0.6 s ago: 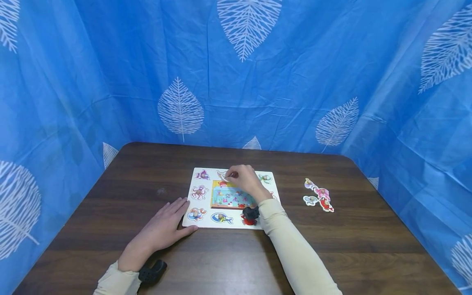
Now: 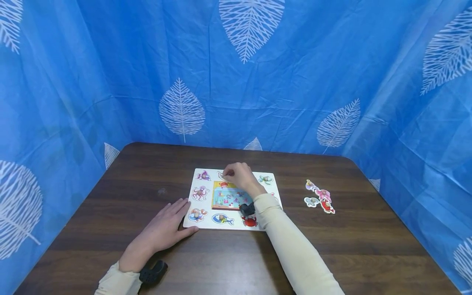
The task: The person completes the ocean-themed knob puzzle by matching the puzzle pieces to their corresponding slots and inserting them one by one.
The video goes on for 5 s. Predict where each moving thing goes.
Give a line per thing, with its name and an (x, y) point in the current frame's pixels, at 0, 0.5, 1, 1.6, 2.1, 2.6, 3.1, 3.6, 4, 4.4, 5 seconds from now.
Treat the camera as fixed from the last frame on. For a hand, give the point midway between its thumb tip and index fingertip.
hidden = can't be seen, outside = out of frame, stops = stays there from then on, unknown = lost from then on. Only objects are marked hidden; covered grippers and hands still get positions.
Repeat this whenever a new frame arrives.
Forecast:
right hand: (224, 177) (222, 175) (222, 176) (222, 176) (227, 174) (236, 171) (247, 168) (258, 168) (269, 170) (278, 173) (293, 178)

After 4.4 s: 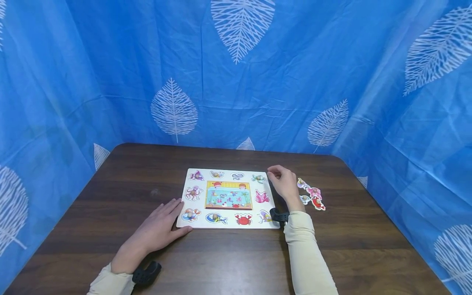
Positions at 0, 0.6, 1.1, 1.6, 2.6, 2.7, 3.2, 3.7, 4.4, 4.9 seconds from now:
gray sea creature puzzle piece: (305, 199) (305, 199) (305, 199) (305, 199) (301, 199) (301, 199) (301, 197) (299, 193) (291, 185) (283, 180)
right hand: (270, 171) (285, 176) (296, 181) (303, 190) (305, 198) (305, 198) (304, 197) (303, 192) (295, 183) (287, 178)

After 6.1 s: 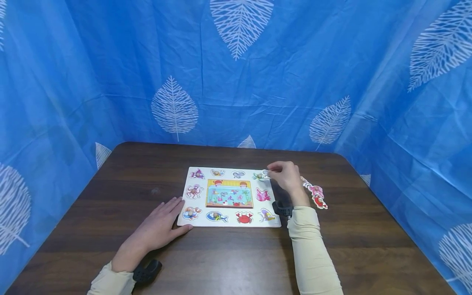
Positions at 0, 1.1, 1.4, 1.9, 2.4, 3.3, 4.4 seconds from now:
gray sea creature puzzle piece: (267, 174) (252, 173) (247, 173) (241, 173) stops
right hand: (270, 171) (254, 171) (250, 171) (244, 171) (240, 172) (239, 172) (249, 170)

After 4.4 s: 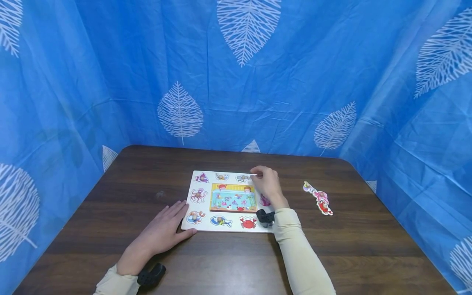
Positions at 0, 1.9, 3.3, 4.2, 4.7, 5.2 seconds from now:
yellow and purple puzzle piece: (308, 187) hidden (306, 188) (306, 187) (302, 186) (297, 184)
right hand: (253, 174) (295, 174) (310, 182) (310, 184) (306, 183) (302, 183)

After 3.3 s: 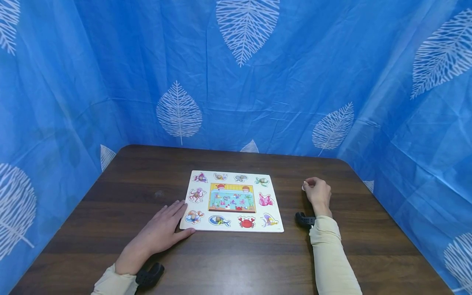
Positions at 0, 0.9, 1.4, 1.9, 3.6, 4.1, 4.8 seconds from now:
yellow and purple puzzle piece: (304, 188) (304, 187) (301, 186) (296, 184) (279, 201) (275, 213) (268, 218)
right hand: (308, 182) (308, 184) (304, 183) (300, 183) (281, 202) (277, 216) (272, 222)

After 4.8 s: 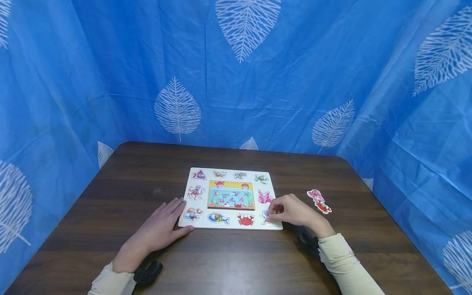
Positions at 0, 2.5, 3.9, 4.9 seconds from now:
pink coral puzzle piece: (315, 195) (314, 195) (292, 188) (259, 210)
right hand: (271, 220) (317, 193) (295, 187) (259, 215)

